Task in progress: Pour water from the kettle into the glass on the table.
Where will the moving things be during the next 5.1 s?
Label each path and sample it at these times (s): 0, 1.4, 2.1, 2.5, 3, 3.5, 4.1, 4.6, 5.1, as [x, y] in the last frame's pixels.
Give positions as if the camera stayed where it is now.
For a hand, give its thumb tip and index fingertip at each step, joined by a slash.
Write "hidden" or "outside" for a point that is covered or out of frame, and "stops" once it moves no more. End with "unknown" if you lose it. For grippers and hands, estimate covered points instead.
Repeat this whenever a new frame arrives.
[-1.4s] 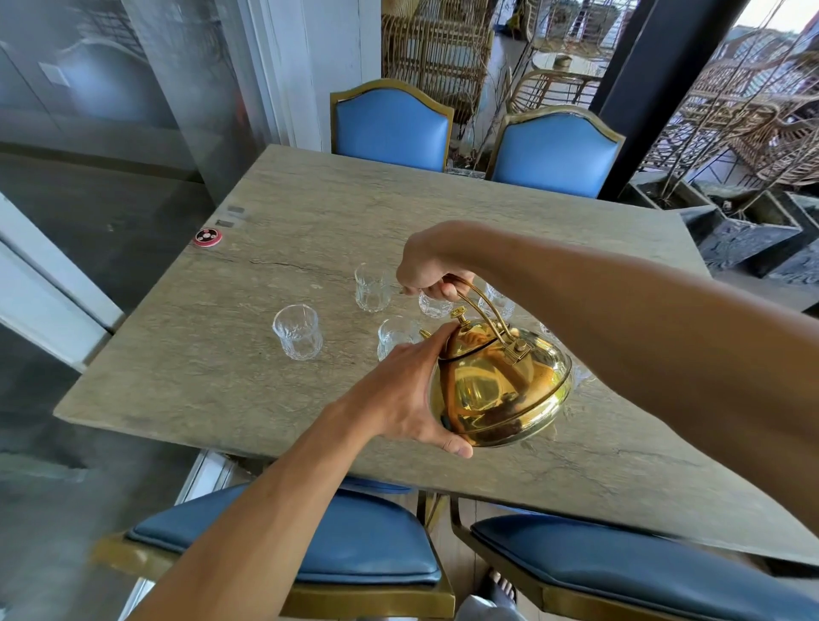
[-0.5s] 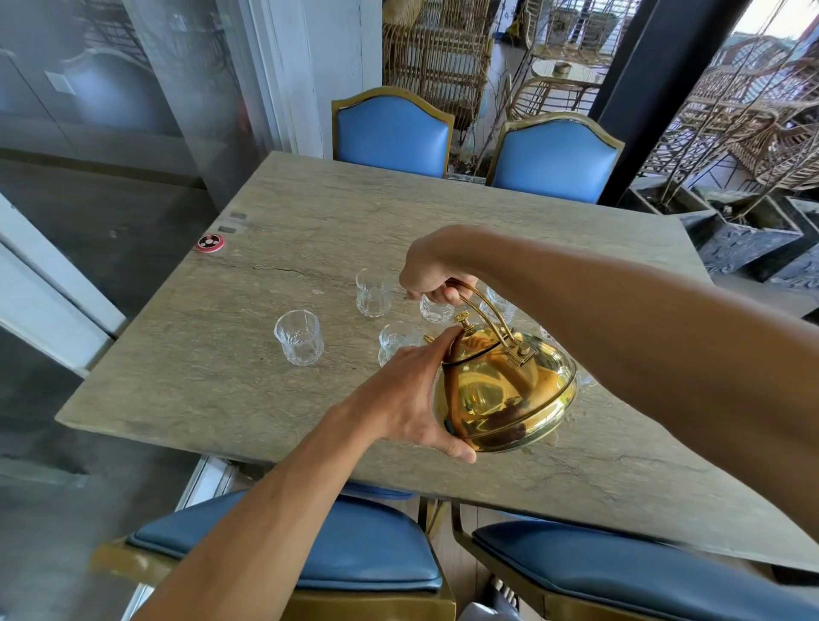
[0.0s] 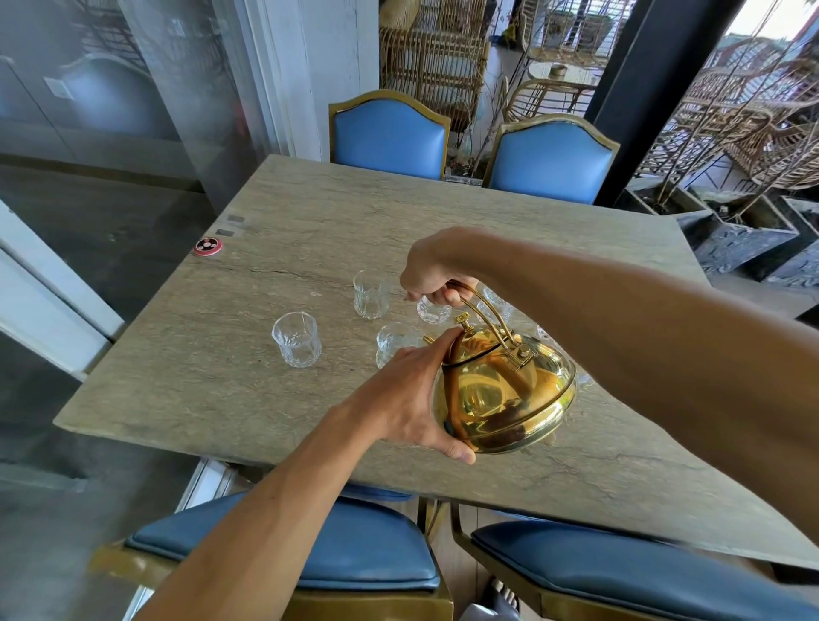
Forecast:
gold metal kettle: [503, 388] [467, 314] [445, 286] [440, 283] [444, 281] stops
left hand: [478, 460]/[469, 333] [445, 376]/[438, 259] [427, 341]/[415, 243] [423, 333]/[411, 244] [428, 330]/[415, 242] [431, 331]/[420, 245] stops
right hand: [417, 289]/[421, 298] [398, 216]/[412, 233] [370, 213]/[375, 228] [362, 213]/[363, 227] [365, 216]/[364, 228] [369, 219]/[367, 232] [368, 221]/[372, 229] stops

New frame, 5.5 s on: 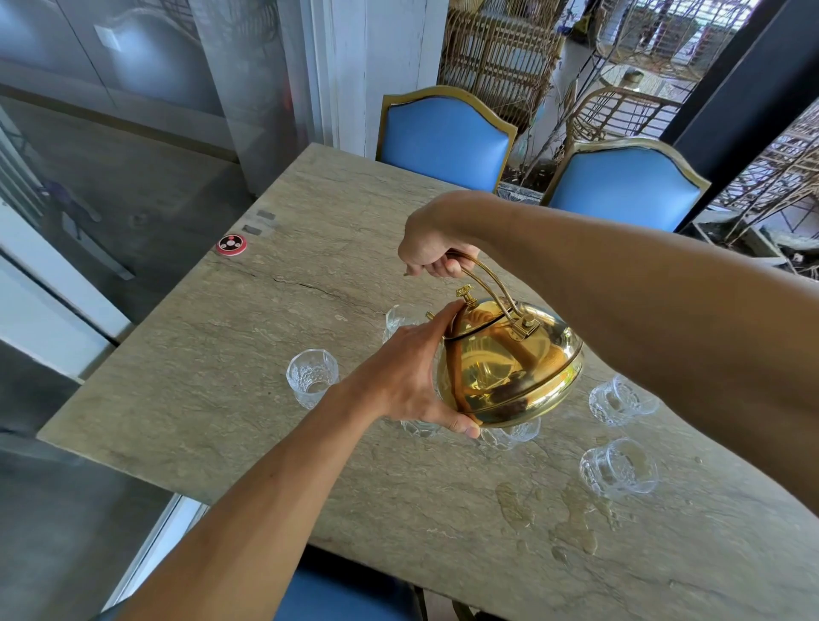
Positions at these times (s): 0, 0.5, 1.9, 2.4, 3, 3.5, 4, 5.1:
gold metal kettle: [509, 364] [510, 365] [510, 369] [499, 363] [456, 391] [420, 427] [416, 430] [414, 424]
left hand: [481, 430]/[479, 312] [481, 430]/[479, 309] [480, 436]/[478, 306] [473, 434]/[465, 296] [443, 479]/[417, 324] [408, 519]/[383, 365] [396, 522]/[374, 372] [391, 517]/[369, 369]
right hand: [419, 267]/[428, 277] [420, 267]/[429, 282] [425, 263]/[433, 279] [424, 251]/[434, 266] [346, 280]/[364, 295] [300, 319]/[321, 337] [305, 328]/[311, 340] [301, 334]/[297, 351]

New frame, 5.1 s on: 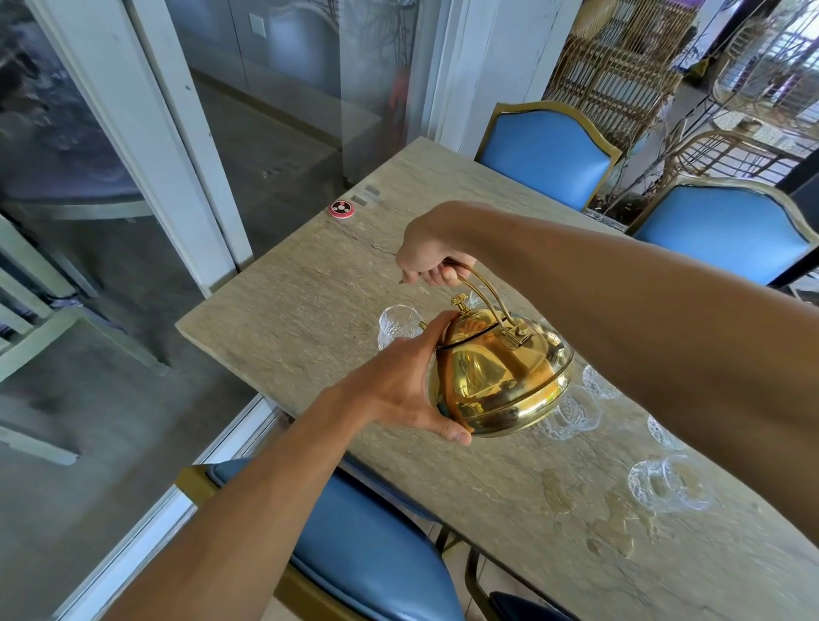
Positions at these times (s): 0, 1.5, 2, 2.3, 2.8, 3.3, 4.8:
gold metal kettle: [500, 371] [502, 371] [498, 370] [499, 370] [502, 371] [501, 367] outside
left hand: [470, 439]/[471, 317] [472, 438]/[472, 316] [467, 438]/[465, 314] [468, 439]/[466, 313] [471, 439]/[470, 313] [473, 436]/[466, 310] [731, 559]/outside
right hand: [417, 278]/[409, 292] [414, 278]/[420, 289] [407, 275]/[412, 285] [406, 276]/[413, 287] [407, 279]/[414, 290] [405, 278]/[411, 278] outside

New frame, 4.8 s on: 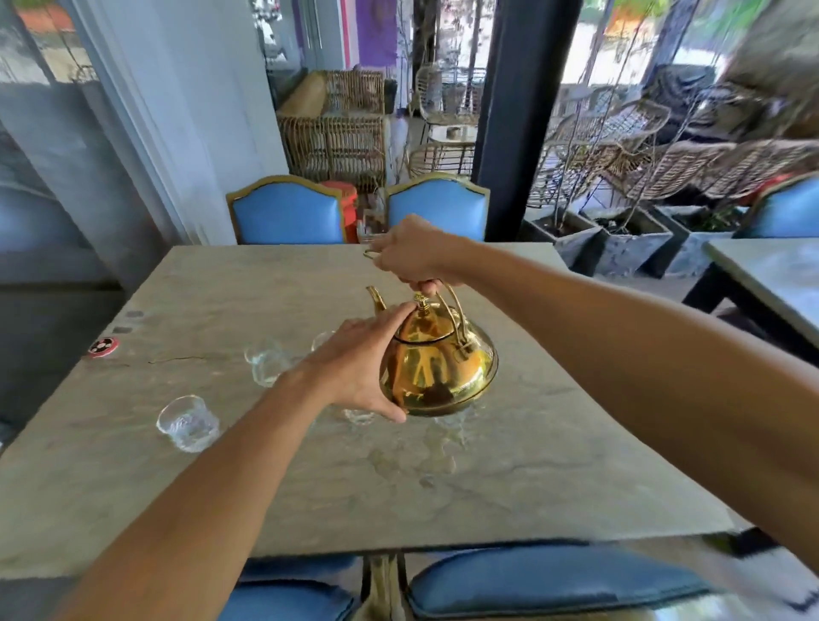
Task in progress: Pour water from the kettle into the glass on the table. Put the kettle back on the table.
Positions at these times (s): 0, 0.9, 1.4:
gold metal kettle: [436, 360] [611, 396] [614, 418]
left hand: [411, 424]/[417, 300] [595, 425]/[595, 349] [589, 442]/[590, 389]
right hand: [388, 258]/[387, 266] [600, 318]/[603, 337] [608, 359]/[614, 373]

